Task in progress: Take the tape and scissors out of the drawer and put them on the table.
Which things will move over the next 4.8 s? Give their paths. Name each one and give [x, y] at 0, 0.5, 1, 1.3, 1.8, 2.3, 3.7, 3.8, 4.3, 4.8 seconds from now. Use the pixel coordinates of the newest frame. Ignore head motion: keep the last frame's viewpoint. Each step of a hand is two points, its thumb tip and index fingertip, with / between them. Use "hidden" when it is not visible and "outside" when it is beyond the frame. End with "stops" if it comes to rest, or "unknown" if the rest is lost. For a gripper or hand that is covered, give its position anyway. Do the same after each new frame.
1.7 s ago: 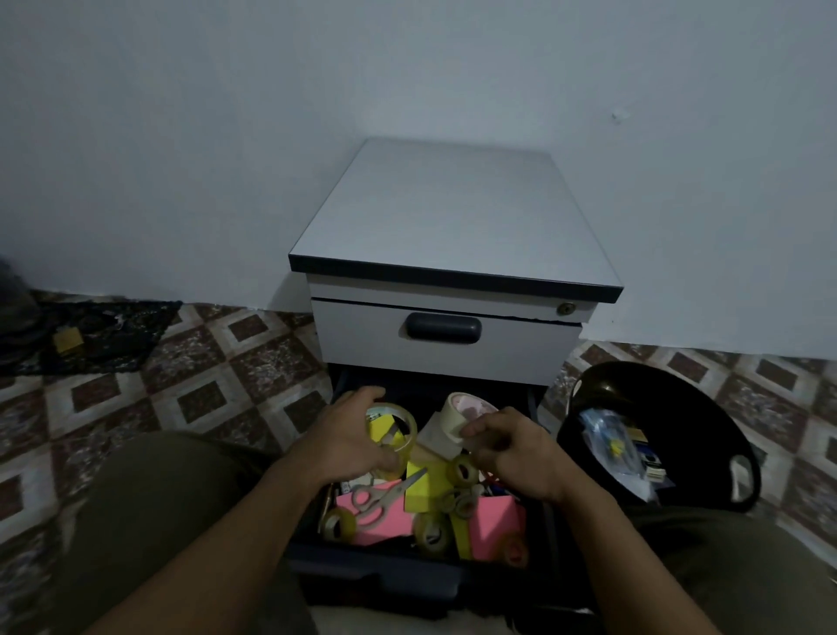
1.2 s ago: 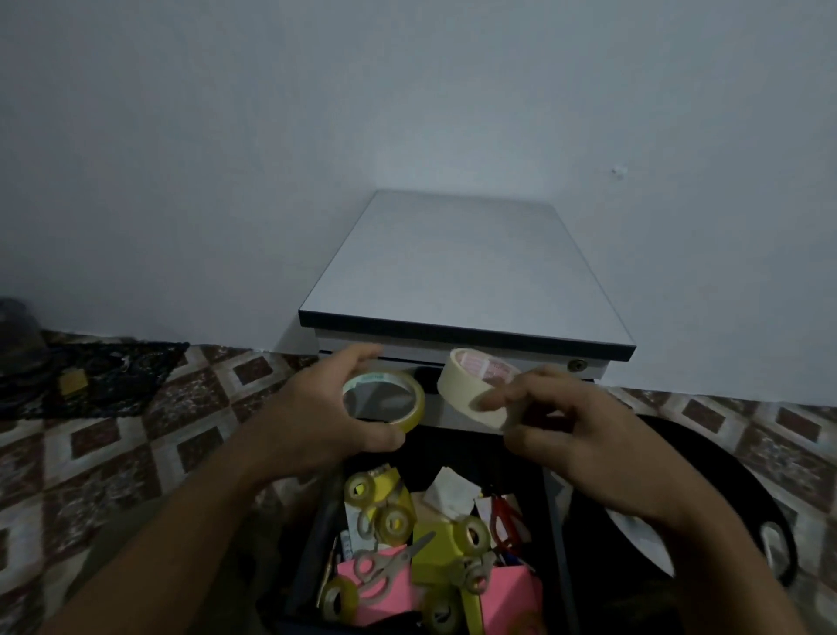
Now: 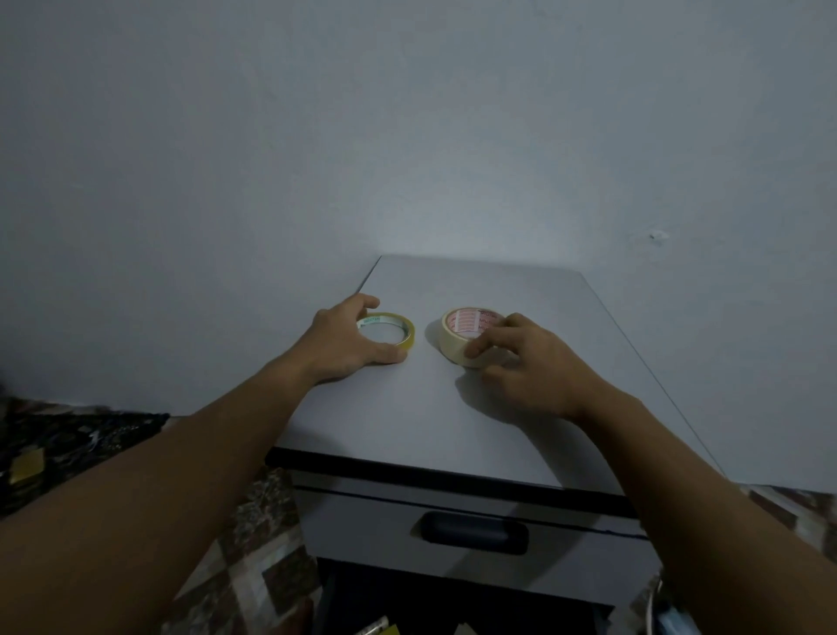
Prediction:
small yellow tape roll: outside outside outside outside hidden hidden outside outside [367, 382] [363, 375]
small yellow tape roll: outside outside outside outside outside outside outside outside [523, 400] [486, 385]
left hand: [411, 356]/[380, 306] [414, 352]/[377, 307] [351, 323]/[342, 294] [355, 489]/[354, 473] outside outside outside/[415, 617] outside/[419, 606] [375, 391]/[383, 371] [372, 381]/[379, 363]
right hand: [479, 364]/[467, 352] [486, 367]/[474, 353] [525, 382]/[515, 337] [552, 541]/[536, 504] outside outside outside outside/[520, 631] [505, 419]/[516, 365] [466, 393]/[504, 350]

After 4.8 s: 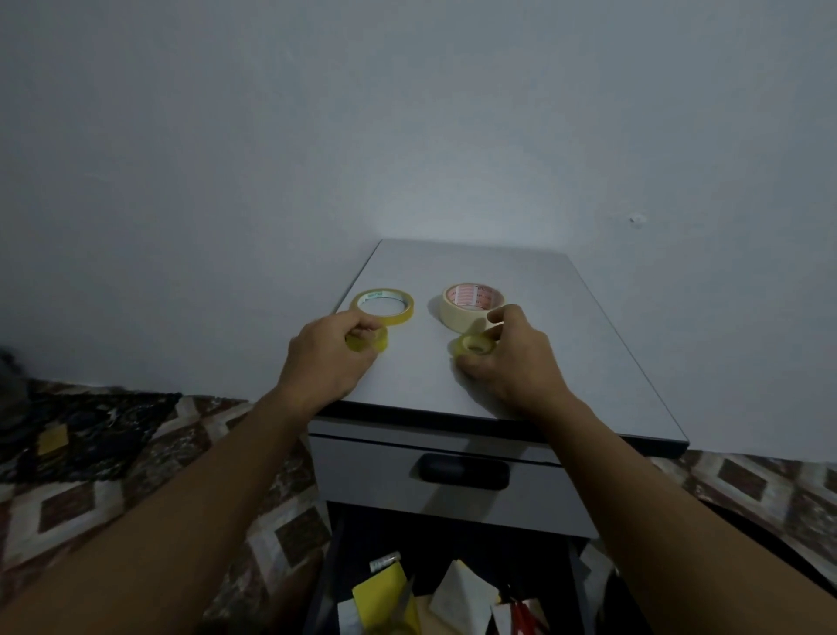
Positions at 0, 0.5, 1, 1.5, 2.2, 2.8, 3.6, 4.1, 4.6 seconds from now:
left hand: [375, 344]/[381, 329] [372, 352]/[363, 319] [401, 492]/[400, 471] outside outside outside/[410, 614] outside outside/[407, 632] outside/[412, 615]
right hand: [457, 352]/[490, 317] [463, 361]/[502, 322] [513, 499]/[518, 460] outside outside outside outside outside outside

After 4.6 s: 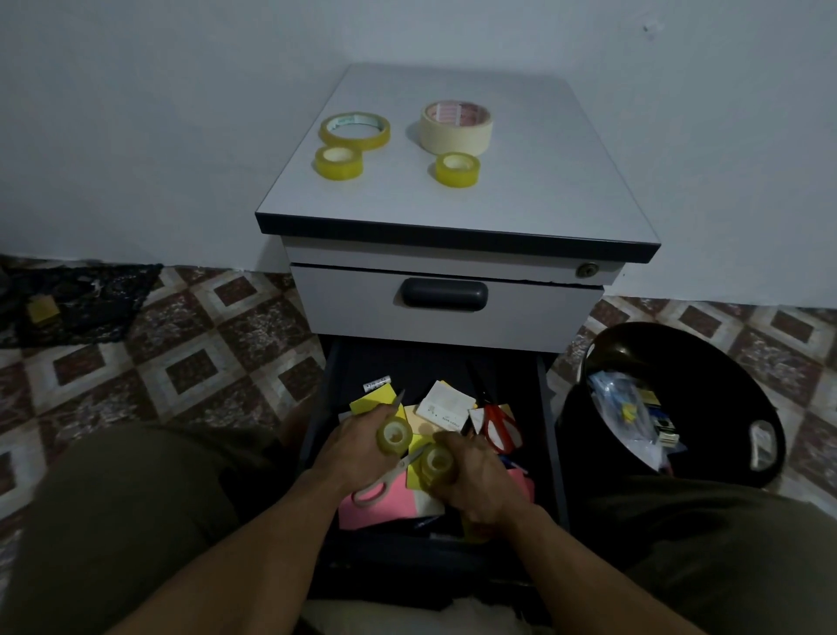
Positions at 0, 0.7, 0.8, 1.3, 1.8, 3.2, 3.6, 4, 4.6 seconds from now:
small yellow tape roll: [394, 436] [401, 393] [394, 377] [313, 165] [324, 166] [335, 171] stops
small yellow tape roll: [435, 462] [475, 407] [485, 389] [500, 177] [469, 173] [459, 177] stops
small yellow tape roll: hidden [407, 412] [402, 396] [322, 185] [327, 183] [339, 195] stops
small yellow tape roll: hidden [469, 425] [479, 408] [493, 195] [464, 189] [459, 200] stops
left hand: [398, 458]/[401, 417] [410, 421]/[412, 376] [403, 408]/[405, 359] [342, 195]/[324, 146] [349, 186]/[325, 149] [325, 201]/[295, 154] [384, 322]/[381, 309] [391, 487]/[392, 431] [396, 494]/[393, 449]
right hand: [430, 477]/[434, 430] [463, 440]/[464, 392] [471, 425]/[475, 373] [470, 206]/[502, 146] [439, 197]/[481, 166] [462, 210]/[491, 164] [530, 297]/[528, 290] [479, 451]/[488, 422] [453, 466]/[476, 432]

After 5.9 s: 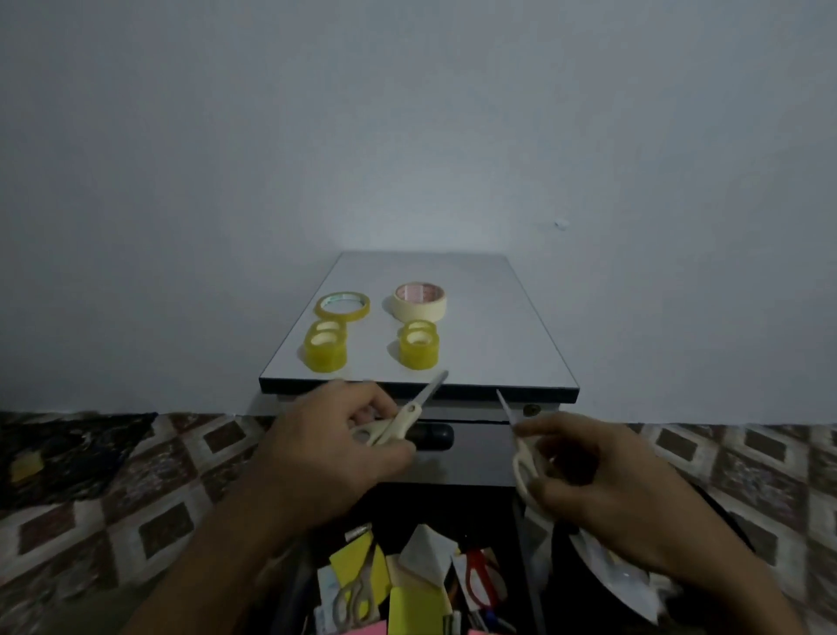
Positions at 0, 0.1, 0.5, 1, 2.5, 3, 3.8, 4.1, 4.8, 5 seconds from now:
cream-handled scissors: [403, 416] [414, 363] [470, 292] [479, 301] [464, 319] stops
cream-handled scissors: [522, 452] [531, 399] [524, 315] [507, 316] stops
cream-handled scissors: [356, 592] [356, 592] [356, 592] [356, 592] [356, 592] [365, 569] [380, 574] [394, 532] [465, 300] [475, 300]
red-handled scissors: [480, 576] [480, 576] [480, 576] [480, 576] [480, 576] [468, 560] [482, 578] [511, 568] [539, 306] [519, 303]
left hand: [419, 452]/[395, 427] [425, 394]/[404, 375] [480, 305]/[458, 297] [491, 315]/[464, 298] [379, 600]/[370, 543] [373, 603]/[375, 565] [400, 596]/[403, 546] [413, 555]/[421, 494] [477, 316]/[471, 291] [484, 314]/[476, 292]
right hand: [531, 489]/[510, 438] [537, 430]/[522, 386] [525, 322]/[527, 311] [509, 317]/[517, 318] [469, 596]/[475, 547] [471, 597]/[473, 560] outside/[467, 554] [516, 621]/[499, 516] [529, 338]/[539, 290] [509, 327]/[528, 290]

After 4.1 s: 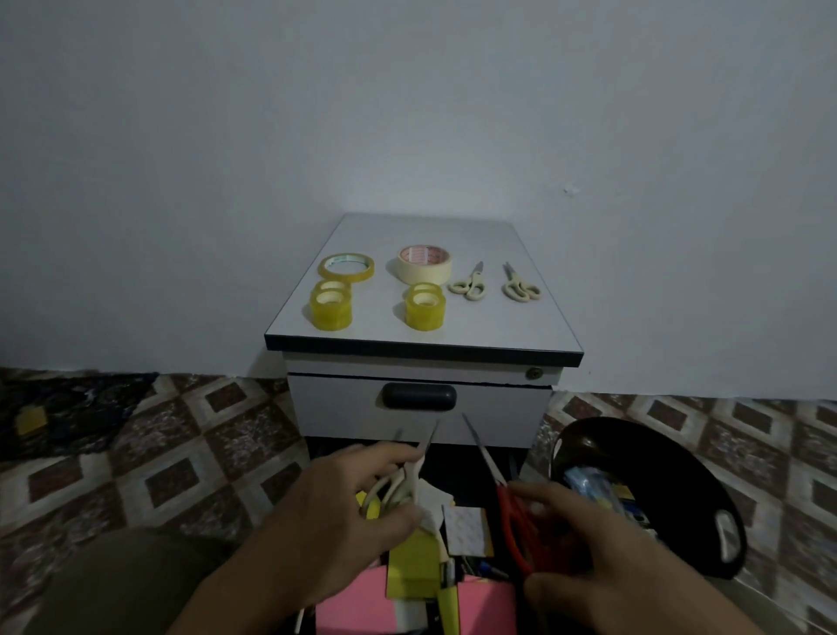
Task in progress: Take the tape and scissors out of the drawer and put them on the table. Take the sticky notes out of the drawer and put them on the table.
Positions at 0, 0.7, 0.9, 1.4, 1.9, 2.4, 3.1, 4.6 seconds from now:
cream-handled scissors: [403, 481] [474, 261] [483, 264] [474, 273] [467, 281] stops
red-handled scissors: [517, 513] [549, 270] [527, 269] [517, 275] [510, 280] stops
pink and white sticky note stack: [356, 606] [356, 606] [356, 606] [356, 606] [356, 606] [356, 606] [356, 606] [380, 596]
pink and yellow sticky note stack: [485, 609] [485, 609] [485, 609] [485, 609] [485, 609] [485, 609] [485, 609] [465, 592]
left hand: [420, 502]/[428, 446] [486, 278]/[480, 253] [491, 278]/[484, 255] [495, 288]/[481, 266] [478, 270]/[464, 246] [397, 358]/[402, 348] [352, 597]/[369, 549] [373, 581]/[383, 549]
right hand: [518, 563]/[505, 467] [536, 301]/[548, 254] [515, 292]/[536, 255] [502, 294]/[529, 265] [516, 295]/[542, 262] [522, 375]/[527, 350] [476, 598]/[462, 554] [477, 576]/[454, 542]

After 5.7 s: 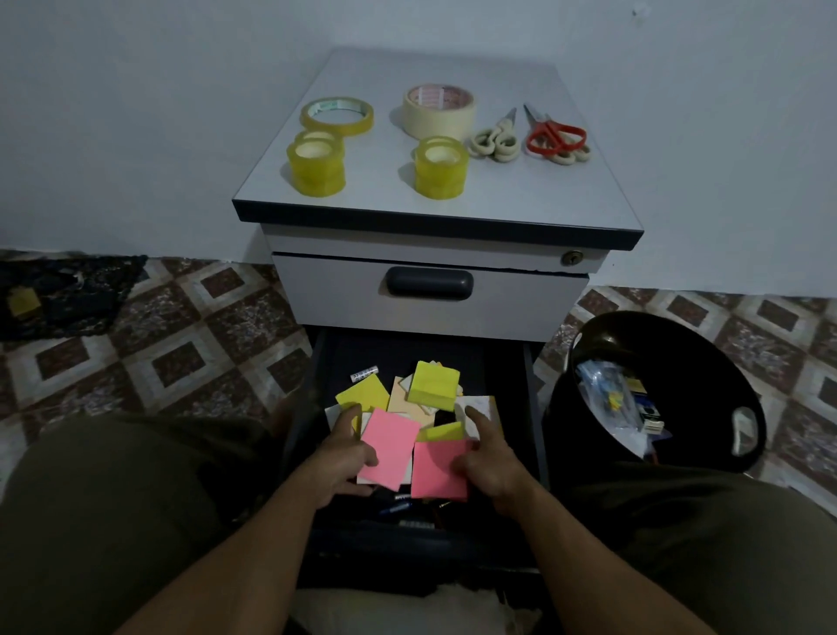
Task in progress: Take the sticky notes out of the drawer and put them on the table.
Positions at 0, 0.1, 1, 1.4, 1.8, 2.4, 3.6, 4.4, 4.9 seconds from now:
pink and yellow sticky note stack: [441, 466] [437, 471] [449, 460] [456, 460] [454, 458] [454, 459] [463, 435] [448, 461] [439, 455]
left hand: [375, 460]/[365, 407] [373, 463]/[367, 404] [358, 461]/[370, 410] [357, 457]/[370, 406] [357, 456]/[369, 404] [357, 452]/[367, 401] [358, 452]/[369, 401] [367, 464]/[377, 409] [365, 467]/[375, 412]
right hand: [455, 467]/[459, 411] [452, 474]/[448, 419] [458, 447]/[470, 416] [490, 450]/[485, 433] [489, 454]/[488, 423] [481, 457]/[478, 427] [434, 439]/[488, 408] [461, 465]/[467, 426] [455, 445]/[444, 409]

